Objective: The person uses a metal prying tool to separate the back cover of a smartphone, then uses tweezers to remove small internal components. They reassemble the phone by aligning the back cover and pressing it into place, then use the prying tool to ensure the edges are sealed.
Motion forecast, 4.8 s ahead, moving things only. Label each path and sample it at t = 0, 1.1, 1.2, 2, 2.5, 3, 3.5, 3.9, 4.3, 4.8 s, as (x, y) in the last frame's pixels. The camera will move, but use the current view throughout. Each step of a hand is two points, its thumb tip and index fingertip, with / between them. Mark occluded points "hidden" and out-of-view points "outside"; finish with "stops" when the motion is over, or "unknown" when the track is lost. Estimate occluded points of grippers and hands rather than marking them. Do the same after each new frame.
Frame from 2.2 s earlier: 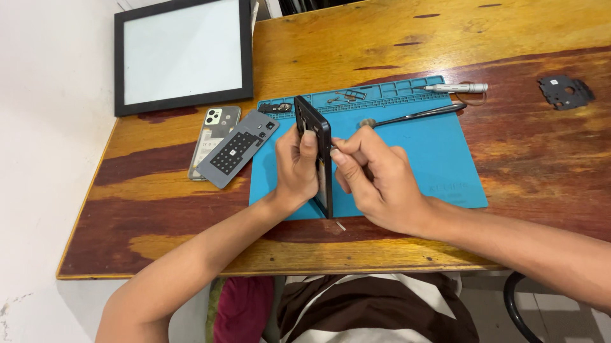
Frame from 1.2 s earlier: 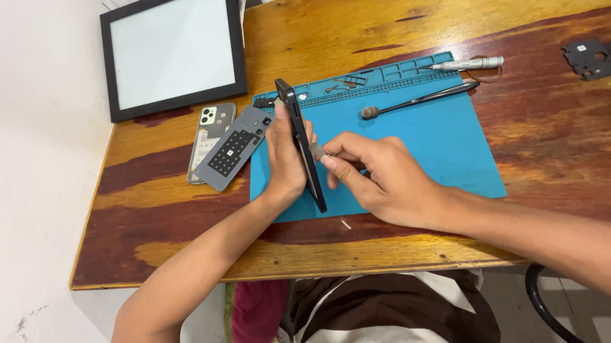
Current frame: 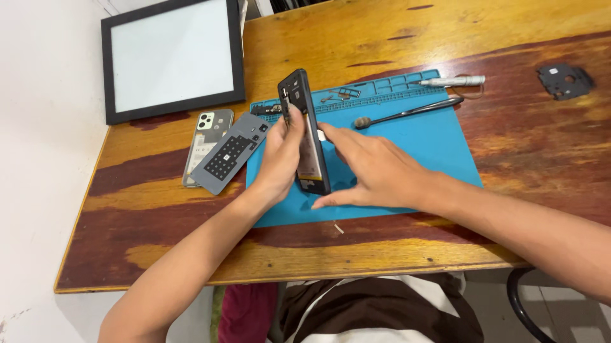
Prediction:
black smartphone: (306, 133) (325, 144) (327, 143) (313, 131) (302, 123) (307, 126) (307, 128) (311, 129) (307, 125) (302, 125)
metal prying tool: (325, 137) (355, 148) (356, 147) (352, 175) (351, 173) (353, 166) (352, 161) (353, 160) (349, 166) (346, 161)
left hand: (294, 109)/(315, 121) (335, 161)/(333, 126) (334, 162)/(335, 125) (318, 145)/(319, 112) (305, 131)/(306, 112) (316, 142)/(310, 108) (318, 146)/(310, 110) (321, 149)/(314, 115) (313, 139)/(310, 109) (304, 126)/(305, 109)
right hand: (318, 212)/(320, 120) (348, 223)/(363, 169) (352, 229)/(363, 169) (337, 210)/(361, 172) (331, 190)/(368, 175) (335, 201)/(369, 171) (336, 205)/(369, 163) (338, 209)/(369, 161) (335, 200)/(365, 169) (330, 182)/(364, 163)

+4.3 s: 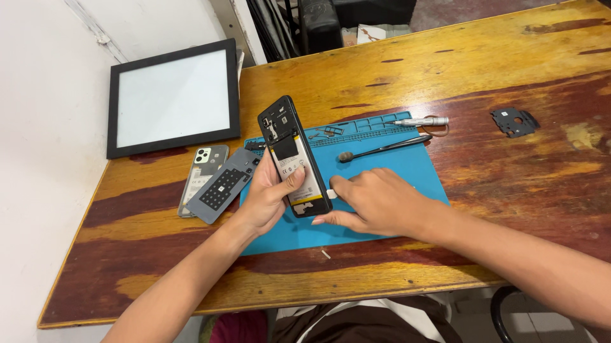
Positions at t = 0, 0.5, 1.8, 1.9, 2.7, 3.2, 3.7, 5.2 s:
black smartphone: (295, 157) (291, 157) (274, 169) (274, 170) (275, 164) (284, 161) (284, 152) (285, 163)
metal prying tool: (333, 193) (331, 189) (349, 197) (348, 195) (327, 217) (334, 209) (338, 177) (321, 167)
left hand: (301, 169)/(298, 144) (293, 158)/(293, 143) (279, 148)/(299, 164) (282, 146)/(297, 164) (305, 157)/(275, 159) (308, 164)/(281, 148) (293, 155)/(289, 142) (305, 167)/(306, 155)
right hand: (321, 225)/(348, 197) (316, 209)/(347, 191) (323, 220)/(303, 190) (325, 217)/(307, 189) (307, 228)/(316, 205) (314, 220)/(317, 201) (328, 188)/(330, 176) (325, 181)/(318, 163)

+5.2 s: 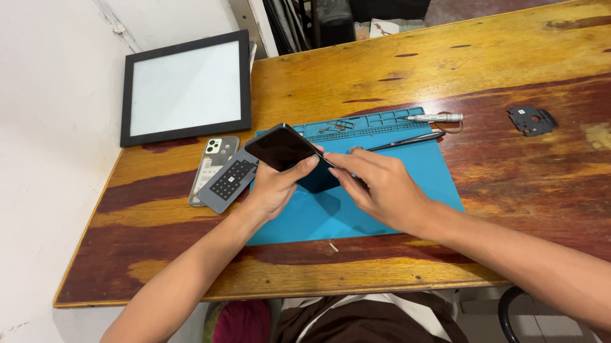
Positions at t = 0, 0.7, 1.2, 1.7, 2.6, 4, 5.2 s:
black smartphone: (293, 155) (297, 161) (299, 163) (307, 170) (319, 178) (288, 159) (301, 178)
metal prying tool: (329, 160) (327, 154) (323, 156) (321, 151) (327, 131) (383, 177) (383, 177)
black cleaning brush: (399, 143) (399, 143) (399, 143) (399, 143) (399, 143) (382, 99) (323, 208)
left hand: (313, 160)/(315, 148) (326, 171)/(327, 161) (330, 171)/(330, 163) (331, 171)/(327, 159) (341, 177)/(340, 163) (300, 164)/(291, 118) (241, 138)/(313, 136)
right hand: (334, 175)/(327, 156) (336, 175)/(331, 153) (335, 168)/(330, 151) (336, 163)/(330, 144) (337, 146)/(331, 123) (393, 108)/(399, 94) (352, 207)/(321, 208)

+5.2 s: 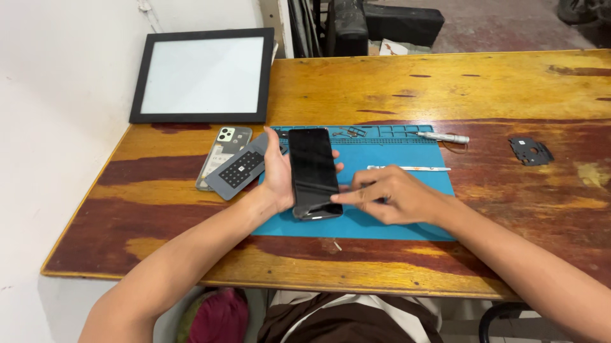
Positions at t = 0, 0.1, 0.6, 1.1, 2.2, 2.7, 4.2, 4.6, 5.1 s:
black smartphone: (314, 172) (314, 173) (314, 175) (316, 178) (326, 186) stops
black cleaning brush: (339, 200) (334, 205) (340, 155) (379, 122) (369, 148) (363, 161) (349, 196) (368, 155) (377, 147)
left hand: (261, 127)/(329, 135) (263, 127)/(330, 140) (267, 124)/(333, 128) (282, 129)/(334, 143) (333, 167)/(309, 132) (306, 234)/(312, 137) (302, 237)/(311, 138) (304, 240)/(313, 139) (304, 237)/(317, 141)
right hand: (360, 205)/(333, 202) (355, 211)/(328, 208) (357, 166)/(328, 153) (373, 129)/(369, 112) (379, 157)/(359, 143) (379, 169)/(351, 159) (359, 201)/(343, 200) (376, 163)/(358, 151) (385, 155)/(371, 145)

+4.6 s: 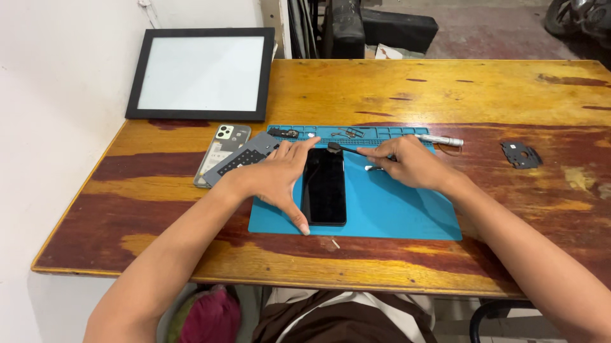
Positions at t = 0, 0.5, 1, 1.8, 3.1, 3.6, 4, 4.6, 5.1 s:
black cleaning brush: (368, 154) (376, 147) (376, 203) (380, 155) (381, 150) (362, 166) (350, 160) (350, 161) (371, 156)
right hand: (374, 163)/(357, 151) (383, 156)/(370, 146) (392, 204)/(378, 204) (387, 164)/(372, 154) (391, 160)/(374, 149) (374, 177)/(357, 167) (358, 171)/(339, 155) (357, 171)/(339, 159) (376, 168)/(361, 156)

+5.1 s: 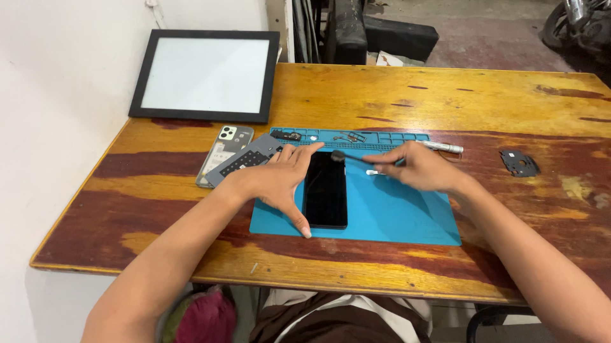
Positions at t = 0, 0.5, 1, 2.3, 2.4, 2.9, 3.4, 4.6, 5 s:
black smartphone: (326, 190) (326, 190) (326, 190) (322, 182) (322, 180) (327, 186) (326, 184) (330, 168) (334, 170)
black cleaning brush: (374, 161) (379, 169) (382, 169) (391, 152) (391, 153) (398, 159) stops
left hand: (304, 240)/(317, 144) (305, 240)/(317, 147) (304, 240)/(318, 149) (318, 217)/(336, 143) (318, 215)/(336, 143) (325, 225)/(340, 148) (326, 232)/(343, 147) (341, 165)/(334, 147) (345, 175)/(335, 142)
right hand: (378, 172)/(363, 161) (380, 179)/(367, 169) (386, 178)/(370, 168) (383, 181)/(386, 146) (382, 181)/(384, 147) (346, 166)/(347, 156) (331, 180)/(329, 185) (352, 175)/(348, 160) (361, 173)/(354, 148)

